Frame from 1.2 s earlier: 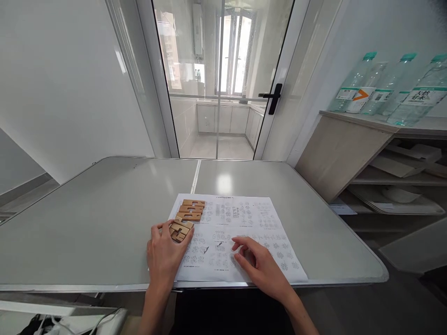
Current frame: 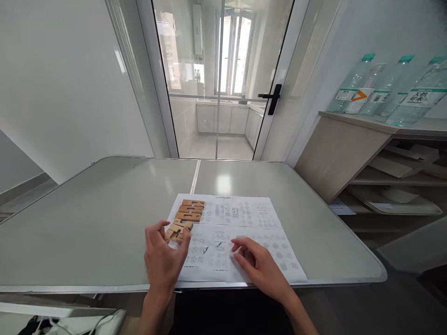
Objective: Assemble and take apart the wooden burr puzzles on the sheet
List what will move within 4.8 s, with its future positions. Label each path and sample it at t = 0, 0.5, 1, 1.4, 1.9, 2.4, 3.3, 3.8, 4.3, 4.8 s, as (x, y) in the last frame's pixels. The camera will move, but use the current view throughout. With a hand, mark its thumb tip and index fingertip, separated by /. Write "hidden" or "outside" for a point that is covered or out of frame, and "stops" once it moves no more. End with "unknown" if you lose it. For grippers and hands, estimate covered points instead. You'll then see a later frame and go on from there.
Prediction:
left hand: (185, 227)/(169, 222) (208, 254)/(196, 265) (207, 258)/(200, 267) stops

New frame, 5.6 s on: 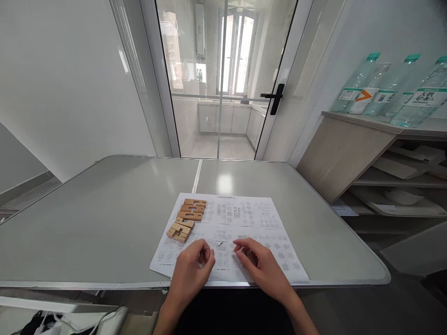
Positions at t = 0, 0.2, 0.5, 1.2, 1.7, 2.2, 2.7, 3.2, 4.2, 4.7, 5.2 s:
bunch of pale wooden puzzle pieces: (181, 230) (181, 230) (180, 230) (169, 229) (161, 226) stops
brown wooden piece with closed slot: (190, 216) (190, 216) (190, 216) (190, 216) (190, 215) (202, 218) (223, 250) (220, 246) (217, 245) (218, 243) (227, 243)
brown wooden piece with side notch: (195, 202) (195, 202) (195, 202) (195, 202) (195, 202) (211, 208) (237, 235) (236, 235) (238, 235) (238, 234) (243, 239)
brown wooden piece with notched slot: (193, 208) (193, 208) (193, 208) (193, 208) (193, 209) (207, 213) (231, 243) (225, 241) stops
left hand: (213, 250)/(207, 262) (215, 249)/(214, 249) (213, 245)/(209, 226) (209, 238)/(193, 215) (212, 226)/(197, 205) (220, 230)/(216, 209) (237, 260)/(239, 224) (229, 261)/(221, 222) (225, 257)/(214, 222) (224, 257)/(213, 223) (235, 261)/(223, 226)
right hand: (238, 251)/(232, 247) (238, 251)/(232, 246) (238, 251)/(232, 247) (238, 251)/(232, 246) (239, 252)/(232, 247) (238, 251)/(231, 245) (246, 242)/(241, 240) (241, 249)/(236, 239) (240, 242)/(246, 242) (245, 240)/(244, 244) (256, 237)/(248, 236)

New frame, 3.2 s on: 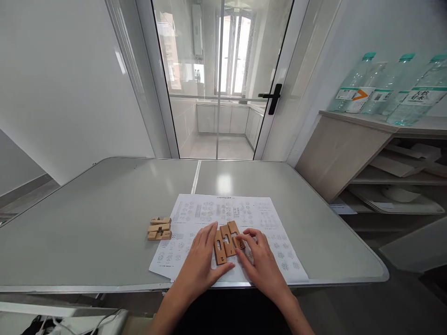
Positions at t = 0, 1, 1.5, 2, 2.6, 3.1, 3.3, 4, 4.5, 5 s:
brown wooden piece with closed slot: (219, 247) (217, 246) (217, 244) (227, 244) (229, 244) (227, 243) (226, 243) (230, 246) stops
brown wooden piece with side notch: (236, 235) (238, 235) (238, 235) (242, 240) (243, 241) (243, 243) stops
left hand: (229, 262)/(221, 223) (225, 258)/(213, 223) (224, 258)/(213, 224) (235, 262)/(222, 227) (236, 264)/(222, 225) (234, 265)/(225, 228) (232, 265)/(226, 228) (238, 270)/(226, 230) stops
right hand: (240, 249)/(236, 239) (240, 242)/(246, 242) (245, 241)/(243, 244) (256, 237)/(248, 236) (257, 240)/(248, 238) (255, 242)/(247, 242) (255, 243)/(248, 243) (254, 242)/(247, 243) stops

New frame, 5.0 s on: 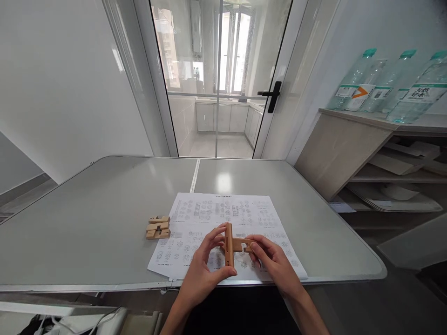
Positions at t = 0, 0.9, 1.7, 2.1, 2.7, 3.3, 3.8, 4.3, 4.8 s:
brown wooden piece with closed slot: (229, 246) (229, 248) (231, 248) (230, 248) (234, 249) (239, 253) (238, 255) stops
brown wooden piece with side notch: (241, 245) (241, 246) (241, 247) (240, 247) (241, 246) (236, 252) stops
left hand: (238, 270)/(227, 229) (237, 272)/(227, 228) (239, 274)/(228, 228) (240, 273)/(230, 229) (243, 274)/(232, 231) (247, 281)/(236, 233) (244, 280)/(232, 235) stops

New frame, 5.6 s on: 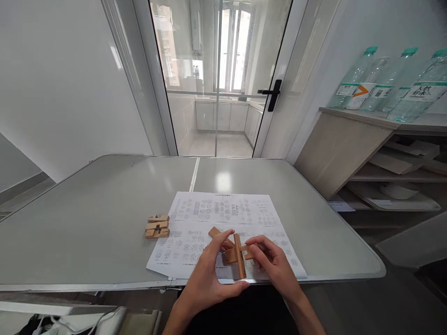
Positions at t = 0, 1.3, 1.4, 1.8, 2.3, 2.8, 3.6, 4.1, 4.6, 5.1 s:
brown wooden piece with closed slot: (240, 256) (237, 261) (237, 261) (239, 253) (241, 246) (240, 246) (240, 242) (243, 242) stops
brown wooden piece with side notch: (237, 255) (239, 258) (239, 258) (241, 251) (242, 244) (243, 244) (247, 244) (251, 246) stops
brown wooden piece with notched slot: (221, 239) (221, 239) (221, 239) (224, 241) (218, 239) (208, 242) (239, 263) (244, 266) (247, 267) (248, 266)
left hand: (243, 284)/(234, 231) (247, 289)/(237, 234) (247, 289)/(237, 234) (224, 249)/(225, 230) (215, 245)/(221, 233) (205, 244)/(206, 245) (232, 245)/(238, 245) (240, 250)/(248, 247) (243, 256)/(254, 251) (248, 256)/(258, 251)
right hand: (251, 246)/(245, 248) (250, 248)/(243, 251) (250, 249)/(243, 252) (253, 242)/(246, 245) (256, 236)/(248, 239) (256, 237)/(249, 239) (253, 236)/(249, 243) (255, 238)/(253, 244) stops

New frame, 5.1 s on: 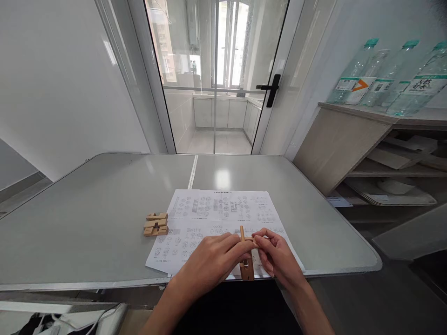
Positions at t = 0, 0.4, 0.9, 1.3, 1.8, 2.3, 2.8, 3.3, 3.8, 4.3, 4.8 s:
brown wooden piece with closed slot: (243, 238) (245, 257) (246, 254) (248, 253) (246, 251) (250, 251) (251, 243) (266, 194) stops
brown wooden piece with side notch: (250, 242) (251, 246) (250, 245) (248, 244) (250, 244) (251, 243) (248, 239) (265, 193) stops
brown wooden piece with notched slot: (246, 263) (242, 254) (243, 243) (244, 243) (244, 242) (248, 240) (249, 237) (267, 192) stops
left hand: (246, 253)/(256, 248) (245, 244)/(247, 242) (238, 243)/(241, 226) (245, 260)/(248, 225) (242, 254)/(249, 223) (249, 256)/(253, 221) (222, 255)/(223, 226) (207, 250)/(210, 238) (205, 247)/(208, 237) (171, 234)/(163, 214) (173, 220)/(164, 208)
right hand: (255, 235)/(254, 242) (253, 237)/(252, 246) (255, 234)/(253, 242) (255, 233)/(253, 241) (256, 233)/(259, 242) (256, 234)/(260, 243) (258, 229)/(264, 242) (273, 188)/(278, 193) (268, 188)/(271, 191) (270, 190)/(272, 190) (224, 209)/(220, 206)

